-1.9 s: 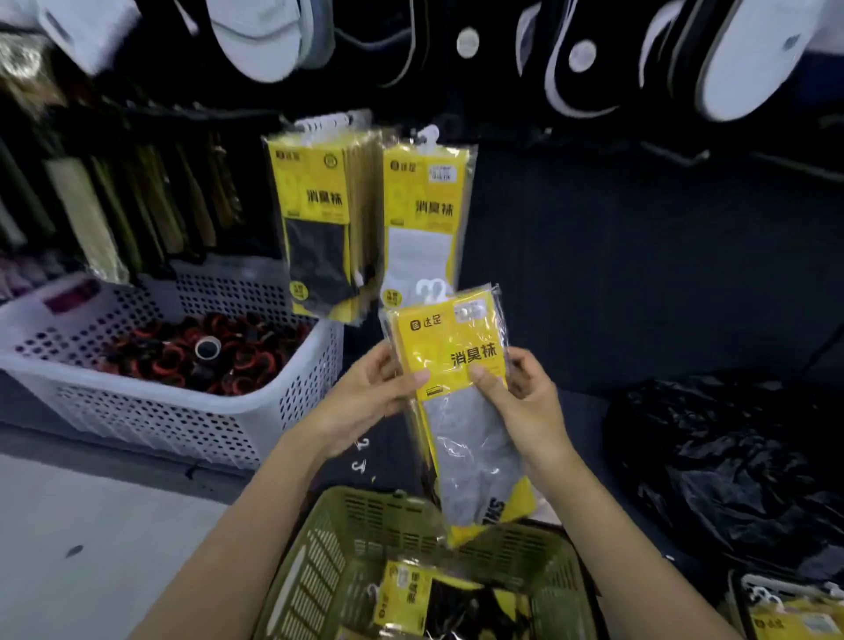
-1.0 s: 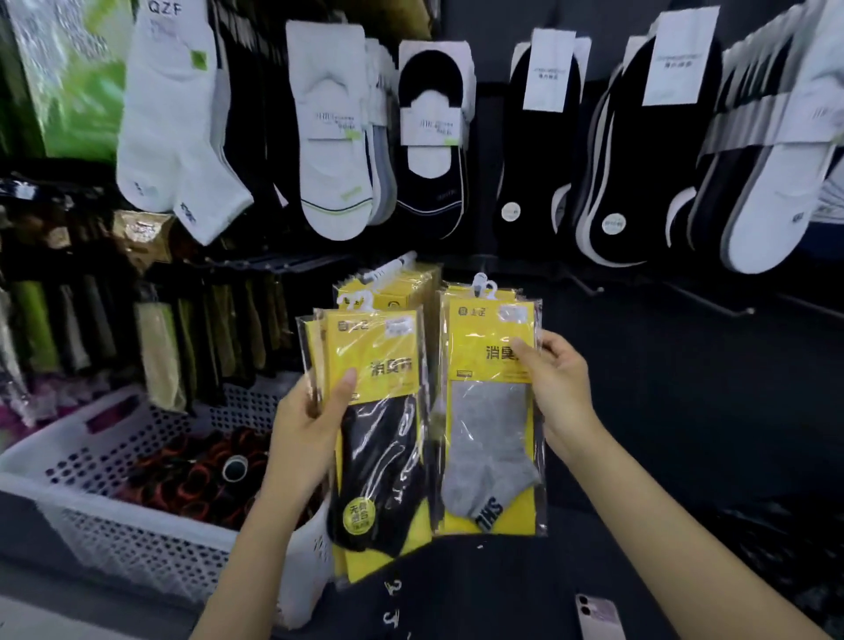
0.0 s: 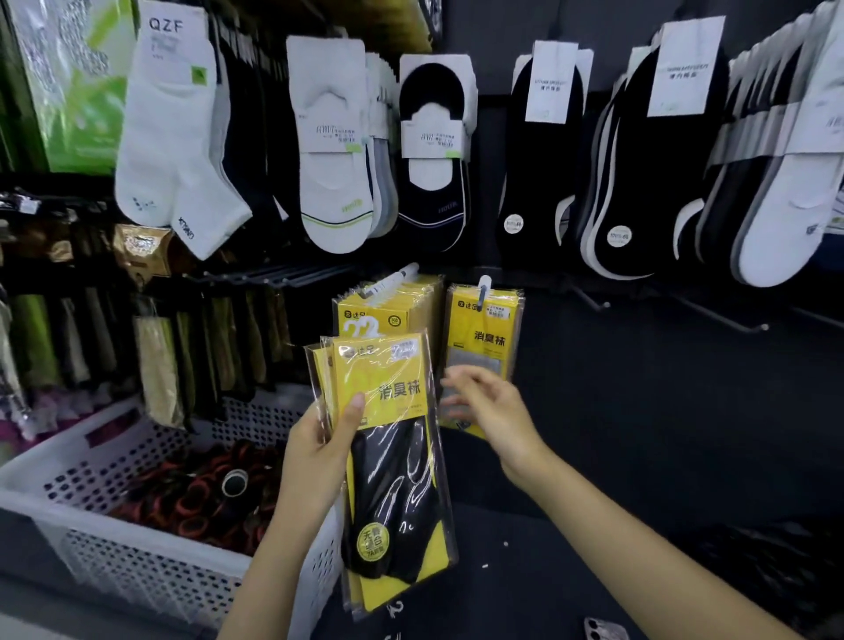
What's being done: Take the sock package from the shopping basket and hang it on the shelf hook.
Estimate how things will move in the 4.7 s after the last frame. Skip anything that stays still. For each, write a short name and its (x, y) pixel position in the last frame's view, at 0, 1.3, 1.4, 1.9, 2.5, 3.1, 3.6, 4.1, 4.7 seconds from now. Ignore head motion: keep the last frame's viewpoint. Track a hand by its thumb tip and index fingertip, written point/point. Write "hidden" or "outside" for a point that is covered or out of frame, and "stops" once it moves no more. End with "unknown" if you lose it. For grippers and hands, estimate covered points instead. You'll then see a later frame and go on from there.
black sock package: (392, 462) (485, 403) (482, 387) (469, 371) (469, 371) hidden hidden hidden hidden
black sock package with red logo: hidden (370, 468) (370, 470) (409, 493) (513, 424) (486, 392) (485, 375) hidden hidden
black sock package: hidden hidden hidden (363, 397) (362, 452) (354, 466) (416, 489) (498, 433) (483, 408)
left hand: (359, 398)/(369, 390) (324, 397)/(346, 397) (328, 396)/(350, 393) (391, 416)/(398, 405) (342, 402)/(360, 413) (335, 401)/(356, 396) (399, 415)/(419, 413) (441, 435)/(446, 407) (443, 419)/(441, 399)
right hand: (449, 375)/(442, 374) (497, 344)/(498, 354) (503, 353)/(503, 364) (455, 406)/(447, 415) (534, 343)/(534, 345) (512, 340)/(525, 345) (461, 414)/(445, 418) (532, 366)/(521, 374) (504, 349)/(499, 363)

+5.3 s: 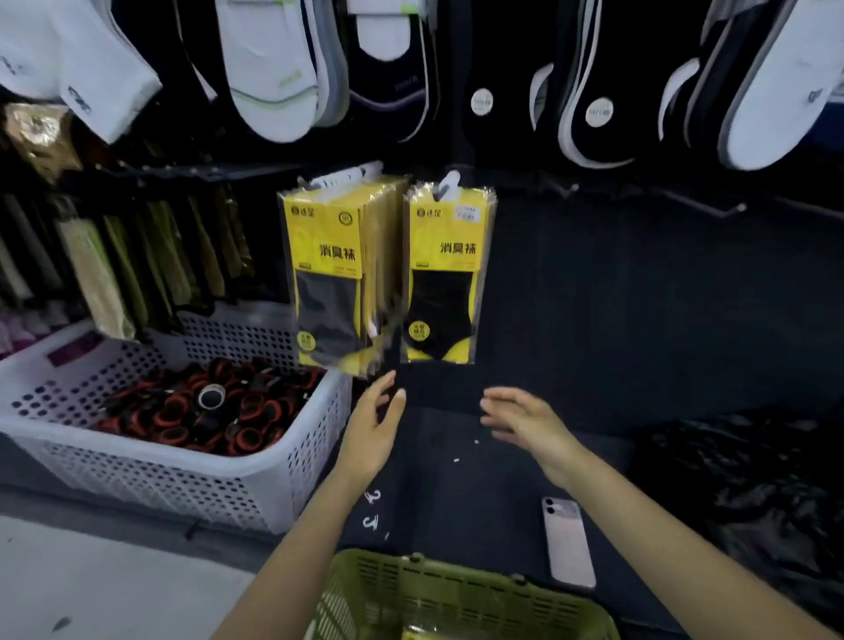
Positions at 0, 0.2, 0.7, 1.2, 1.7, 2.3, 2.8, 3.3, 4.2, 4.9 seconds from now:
gray sock package: hidden hidden outside outside (475, 628) (429, 385) (411, 369) (439, 321) (445, 264) hidden
white sock package: hidden hidden hidden hidden hidden hidden (335, 372) (300, 350) (358, 377) (457, 323)
white sock package with green logo: hidden hidden hidden hidden hidden hidden hidden hidden (320, 300) (324, 356)
left hand: (400, 391)/(395, 370) (410, 533)/(412, 520) outside outside (425, 562)/(408, 551) (394, 350)/(408, 340) (343, 315)/(355, 344) (268, 296)/(288, 329) (341, 324)/(346, 320) (281, 305)/(305, 307)
right hand: (481, 402)/(481, 395) (494, 596)/(493, 592) outside outside (487, 599)/(489, 594) (465, 354)/(474, 336) (449, 293)/(441, 292) (463, 250)/(455, 250) (410, 309)/(406, 323) (482, 248)/(477, 253)

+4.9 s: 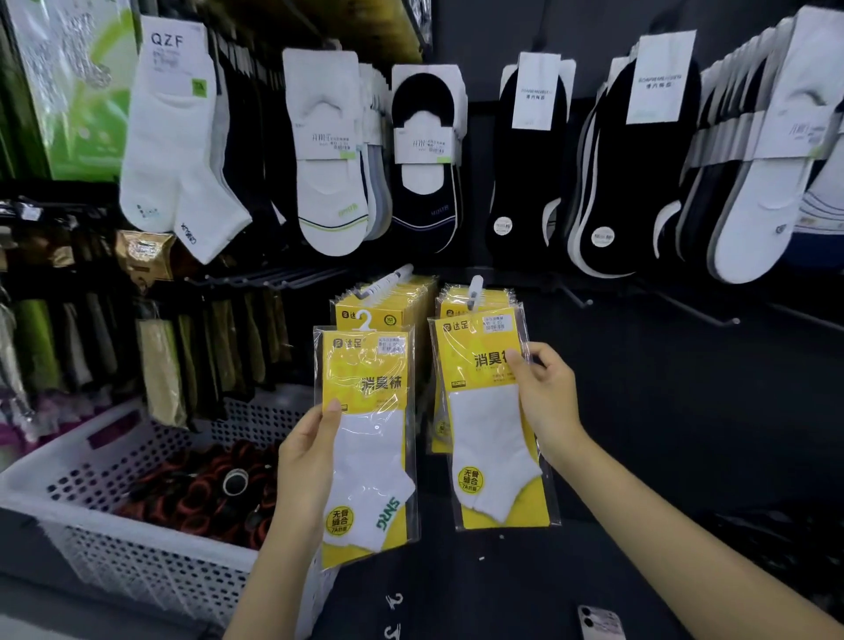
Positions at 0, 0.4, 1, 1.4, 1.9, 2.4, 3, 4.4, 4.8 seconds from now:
white sock package: (492, 417) (474, 397) (480, 373) hidden hidden hidden hidden hidden hidden
white sock package with green logo: (367, 446) (370, 444) (412, 462) (493, 428) (473, 415) (483, 365) stops
gray sock package: hidden hidden hidden hidden hidden hidden outside (545, 618) (478, 499)
left hand: (336, 400)/(358, 402) (342, 400)/(363, 405) (388, 416)/(410, 420) (450, 451)/(453, 423) (436, 450)/(426, 416) (436, 560)/(421, 536) outside (491, 552)/(486, 528) (446, 451)/(450, 431)
right hand: (510, 348)/(506, 353) (500, 345)/(501, 351) (433, 408)/(422, 406) (519, 372)/(510, 368) (489, 365)/(483, 374) (528, 529)/(523, 525) outside (512, 524)/(512, 516) (481, 421)/(507, 397)

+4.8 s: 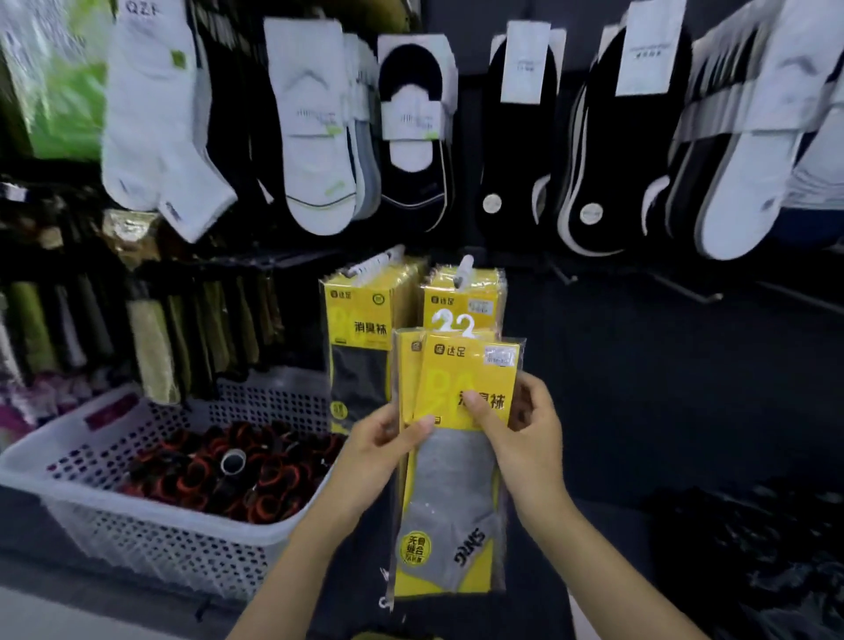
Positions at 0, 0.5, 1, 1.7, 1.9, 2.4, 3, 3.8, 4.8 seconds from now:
gray sock package: (455, 465) (456, 402) (451, 348) (451, 304) (451, 304) hidden hidden hidden hidden
black sock package: hidden (351, 413) (338, 396) (370, 402) (381, 419) (459, 396) (463, 345) (462, 301) hidden
black sock package with red logo: hidden hidden hidden hidden (339, 350) (356, 409) (346, 411) (406, 439) (466, 349)
white sock package: hidden hidden hidden hidden hidden hidden hidden (351, 353) (364, 415)
left hand: (430, 423)/(436, 405) (342, 367)/(352, 356) (320, 355)/(331, 346) (358, 358)/(369, 345) (379, 372)/(368, 357) (333, 349)/(349, 368) (314, 352)/(333, 361) (381, 367)/(375, 351) (329, 358)/(349, 352)
right hand: (464, 394)/(491, 371) (483, 329)/(485, 325) (472, 308)/(475, 314) (432, 347)/(423, 348) (423, 360)/(418, 354) (491, 330)/(485, 323) (480, 305)/(486, 317) (445, 363)/(440, 371) (487, 300)/(498, 308)

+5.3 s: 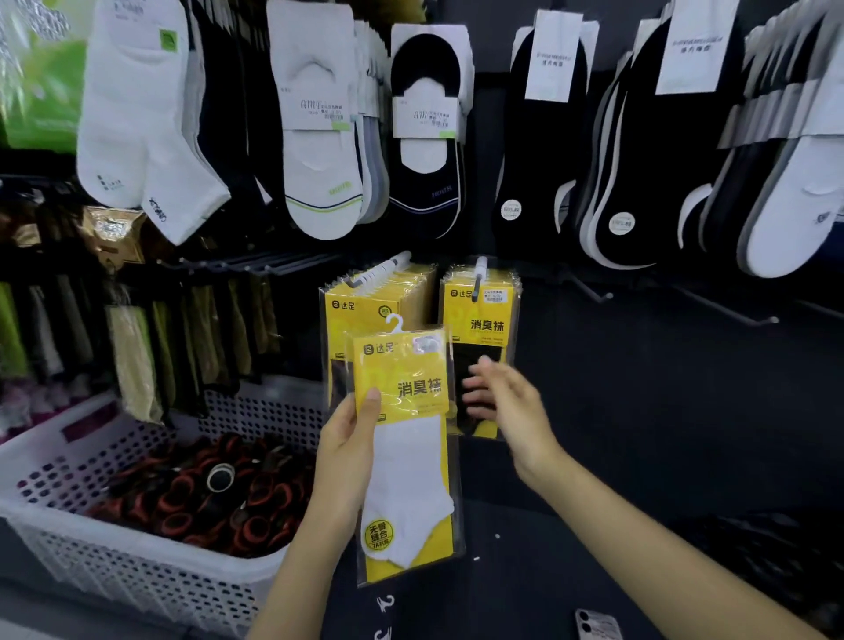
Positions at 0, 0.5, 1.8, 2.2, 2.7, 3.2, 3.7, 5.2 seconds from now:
white sock package: (404, 451) (492, 429) (472, 361) (472, 361) (472, 361) (472, 361) (472, 361) hidden
black sock package: hidden hidden hidden outside outside outside outside (481, 423)
left hand: (377, 389)/(397, 382) (436, 414)/(442, 381) (450, 443)/(432, 418) outside outside outside outside (328, 340)/(328, 382)
right hand: (479, 363)/(467, 371) (519, 364)/(510, 364) (513, 426)/(519, 420) outside outside outside outside (503, 342)/(501, 338)

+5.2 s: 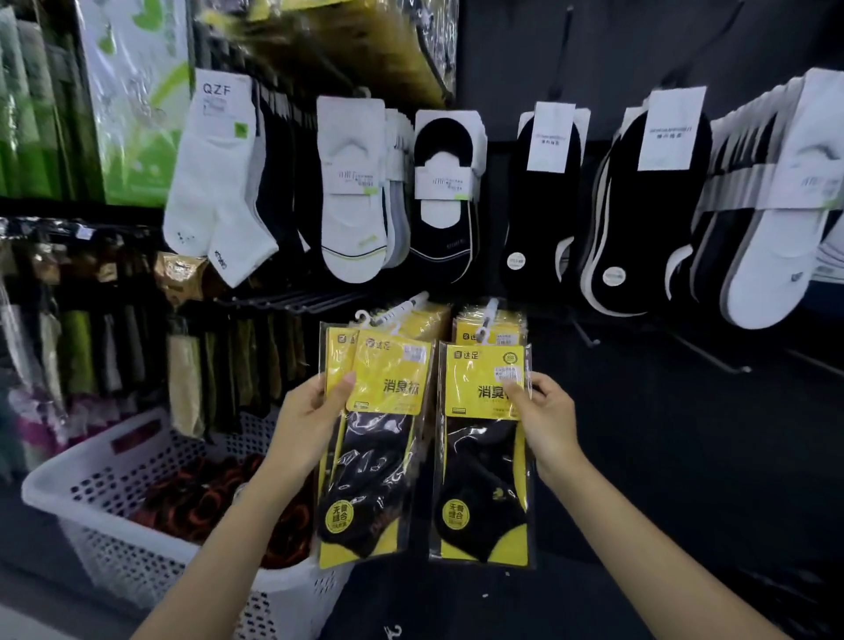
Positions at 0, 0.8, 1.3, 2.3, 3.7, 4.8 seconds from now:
black sock package: (483, 451) (482, 399) (482, 399) hidden hidden hidden
black sock package with red logo: (374, 446) (399, 461) (468, 480) (480, 408) hidden hidden
black sock package with red logo: hidden (361, 371) (399, 457) (379, 449) (475, 437) (477, 393)
left hand: (352, 372)/(350, 407) (376, 388)/(393, 389) (401, 390)/(415, 384) (372, 383)/(386, 373) (454, 393)/(441, 364) outside
right hand: (504, 379)/(503, 375) (504, 391)/(503, 397) (504, 392)/(496, 379) (508, 376)/(516, 383) (504, 375)/(503, 381) outside

